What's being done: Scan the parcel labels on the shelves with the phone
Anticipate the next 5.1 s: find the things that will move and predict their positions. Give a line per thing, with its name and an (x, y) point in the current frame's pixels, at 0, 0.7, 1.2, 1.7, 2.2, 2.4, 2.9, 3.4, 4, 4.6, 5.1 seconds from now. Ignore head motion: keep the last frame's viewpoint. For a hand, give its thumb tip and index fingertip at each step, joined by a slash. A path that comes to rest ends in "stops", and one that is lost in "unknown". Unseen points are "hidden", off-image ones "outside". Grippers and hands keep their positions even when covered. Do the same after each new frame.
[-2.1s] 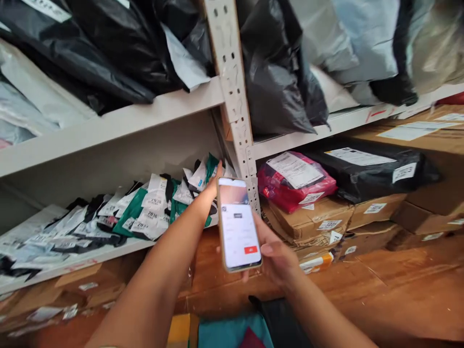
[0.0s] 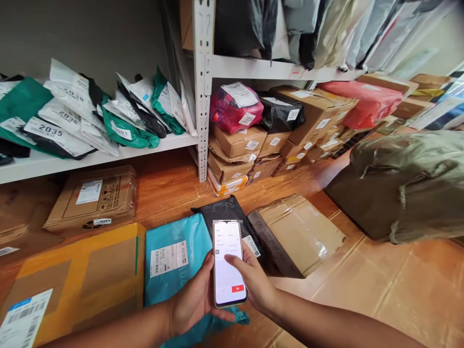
smartphone: (228, 263) (237, 276) (242, 274) (241, 278) (259, 302) (304, 316) (390, 325) (340, 258) (347, 251) (329, 204) (330, 199)
brown cardboard box with round holes: (297, 235) (297, 235) (297, 235) (297, 235) (297, 235) (297, 235) (297, 235) (297, 235) (304, 225) (278, 191) (278, 193)
left hand: (212, 251)/(237, 257) (242, 285)/(232, 258) (237, 310)/(238, 258) (230, 312)/(237, 262) (227, 312)/(238, 291) (227, 265)/(226, 251) (266, 230)/(245, 215) unknown
right hand: (225, 256)/(225, 242) (251, 290)/(237, 249) (253, 286)/(242, 254) (244, 290)/(239, 255) (266, 307)/(252, 279) (325, 311)/(290, 301) (414, 325)/(364, 300) (333, 251)/(330, 251) (334, 244)/(334, 244) (318, 200)/(319, 199) (321, 196)/(321, 196)

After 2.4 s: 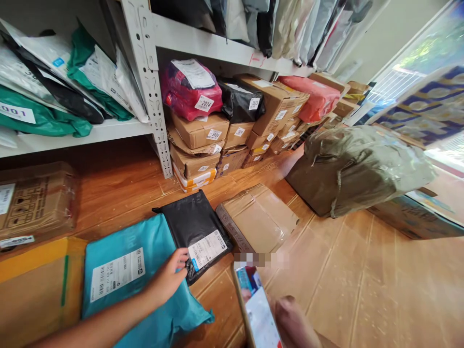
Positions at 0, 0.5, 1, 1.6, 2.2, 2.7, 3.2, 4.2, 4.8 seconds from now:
smartphone: (257, 309) (328, 292) (295, 238) (300, 232) (286, 192) (287, 187) (304, 224) (285, 214) (289, 218)
brown cardboard box with round holes: (257, 221) (257, 221) (257, 221) (264, 214) (244, 183) (244, 185) (255, 204) (264, 192) (266, 189)
left hand: (188, 268)/(190, 252) (230, 224)/(211, 210) unknown
right hand: (276, 300)/(245, 296) (343, 287)/(310, 274) (290, 233)/(287, 233) (291, 227)/(291, 227) (277, 189)/(278, 187) (280, 184)/(280, 184) (301, 217)/(296, 216) (302, 201)/(277, 201) (306, 202)/(281, 199)

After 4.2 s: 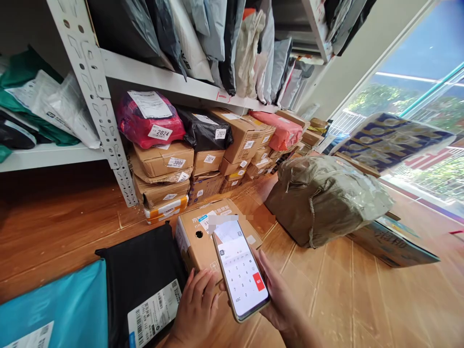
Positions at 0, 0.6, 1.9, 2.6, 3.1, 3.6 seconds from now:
smartphone: (240, 268) (241, 276) (233, 278) (228, 280) (227, 283) (230, 283)
right hand: (258, 249)/(234, 246) (260, 253)/(236, 246) (241, 311)/(231, 251) (242, 293)/(235, 257) (227, 321)/(223, 255) (231, 324)/(225, 257)

